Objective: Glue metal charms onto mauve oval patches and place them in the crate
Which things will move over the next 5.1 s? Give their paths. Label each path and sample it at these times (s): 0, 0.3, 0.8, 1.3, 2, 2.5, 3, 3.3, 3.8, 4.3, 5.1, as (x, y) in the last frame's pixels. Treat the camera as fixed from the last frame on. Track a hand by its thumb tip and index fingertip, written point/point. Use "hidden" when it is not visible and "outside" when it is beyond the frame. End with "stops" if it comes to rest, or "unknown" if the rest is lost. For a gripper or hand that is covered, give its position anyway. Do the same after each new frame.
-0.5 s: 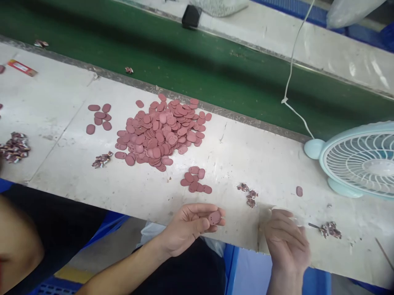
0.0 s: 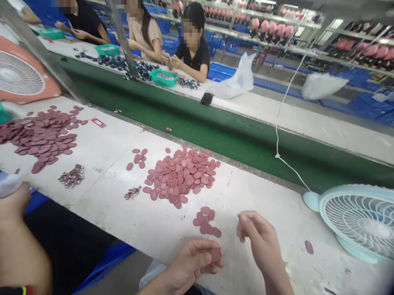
mauve oval patch: (215, 255) (215, 256) (216, 259) (216, 262) outside outside outside outside outside outside outside
metal charm with ring: (169, 129) (169, 129) (187, 171) (227, 260) outside outside outside outside outside outside outside
left hand: (212, 254)/(217, 246) (129, 207)/(148, 199) outside/(5, 219) (214, 264)/(218, 255) outside outside outside outside (222, 245)/(229, 241) (241, 272)/(242, 269) (243, 281)/(244, 270)
right hand: (244, 215)/(240, 220) (184, 142)/(187, 142) (166, 129)/(169, 127) (226, 262)/(225, 257) outside/(244, 294) outside outside outside outside outside outside

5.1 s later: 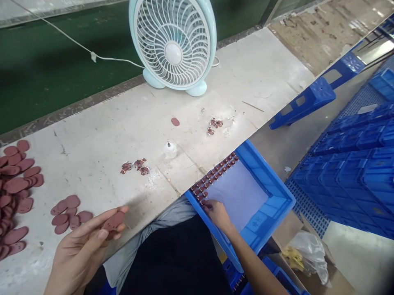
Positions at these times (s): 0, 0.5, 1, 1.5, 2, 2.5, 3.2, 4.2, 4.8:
mauve oval patch: (113, 221) (112, 218) (110, 217) (108, 220) (105, 222) (101, 226) (80, 235) (75, 239) (73, 232)
left hand: (108, 222)/(113, 211) (108, 223)/(110, 209) (107, 222)/(109, 208) (103, 226)/(106, 211) (102, 225)/(104, 211) (96, 228)/(101, 217) (67, 244)/(90, 222) (62, 248)/(83, 227) (62, 238)/(79, 220)
right hand: (202, 207)/(203, 204) (199, 202)/(201, 199) (202, 202)/(204, 198) (207, 199)/(209, 196) (204, 199)/(207, 196) (206, 204)/(209, 203) (41, 218)/(59, 221) (42, 144)/(50, 141) (171, 154)/(156, 150)

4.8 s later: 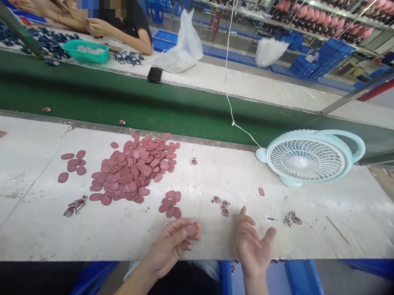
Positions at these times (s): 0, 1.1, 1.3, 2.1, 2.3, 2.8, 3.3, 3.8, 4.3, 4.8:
translucent glue bottle: (257, 219) (245, 249) (245, 250) (245, 254) (245, 251) (254, 221) (257, 216) stops
mauve oval patch: (191, 230) (206, 236) (205, 236) (205, 240) (204, 240) (196, 234) (176, 228) (169, 223) (192, 237) (203, 242)
metal charm with ring: (122, 122) (122, 122) (122, 122) (122, 122) (122, 122) (122, 122) (122, 122) (170, 137) (201, 236) (206, 240)
left hand: (187, 230)/(192, 222) (203, 238)/(208, 227) (202, 239)/(207, 227) (202, 242)/(206, 230) (202, 242)/(206, 230) (192, 234)/(197, 226) (172, 229)/(178, 221) (164, 224)/(170, 214) (190, 239)/(190, 237) (200, 248)/(198, 251)
right hand: (272, 229)/(249, 208) (225, 244)/(233, 232) unknown

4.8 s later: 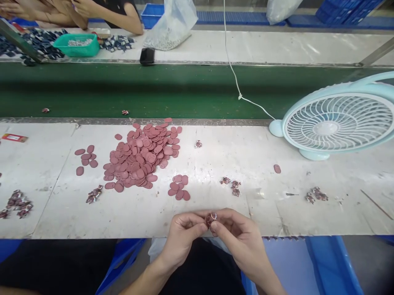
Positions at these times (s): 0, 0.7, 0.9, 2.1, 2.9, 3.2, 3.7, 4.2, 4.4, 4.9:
mauve oval patch: (211, 220) (212, 221) (212, 221) (272, 264) (249, 253) (251, 257) (248, 255) (249, 256) (249, 253) (249, 253)
metal charm with ring: (212, 218) (215, 217) (215, 218) (272, 261) (249, 252) (251, 255) (247, 253) (249, 255) (249, 252) (249, 252)
mauve oval patch: hidden hidden hidden (192, 181) (205, 195) (205, 196) (208, 199) (208, 205) (200, 210) (200, 211)
left hand: (208, 227)/(207, 229) (210, 225)/(210, 228) (209, 225)/(210, 229) (192, 185)/(191, 183) (204, 201)/(208, 192) (204, 203)/(208, 193) (206, 205)/(210, 194) (205, 211)/(209, 201) (197, 213)/(201, 206) (198, 216)/(202, 210)
right hand: (213, 223)/(209, 217) (214, 223)/(211, 217) (215, 223)/(213, 219) (273, 262)/(272, 262) (248, 254)/(250, 252) (249, 258)/(251, 257) (242, 257)/(243, 253) (248, 259)/(248, 259) (270, 266)/(266, 267) (247, 261)/(249, 259)

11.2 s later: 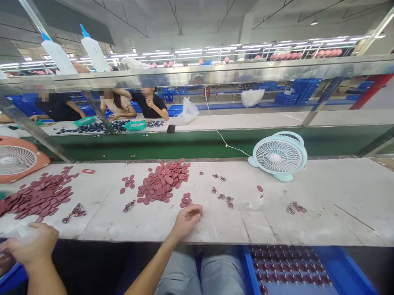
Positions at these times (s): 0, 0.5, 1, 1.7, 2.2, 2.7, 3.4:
translucent glue bottle: (255, 202) (255, 202) (255, 202) (247, 209) stops
mauve oval patch: (195, 213) (193, 214) (196, 207) (212, 208) stops
left hand: (201, 214)/(202, 209) (200, 215)/(202, 208) (195, 209)/(196, 204) (211, 208)/(214, 204) stops

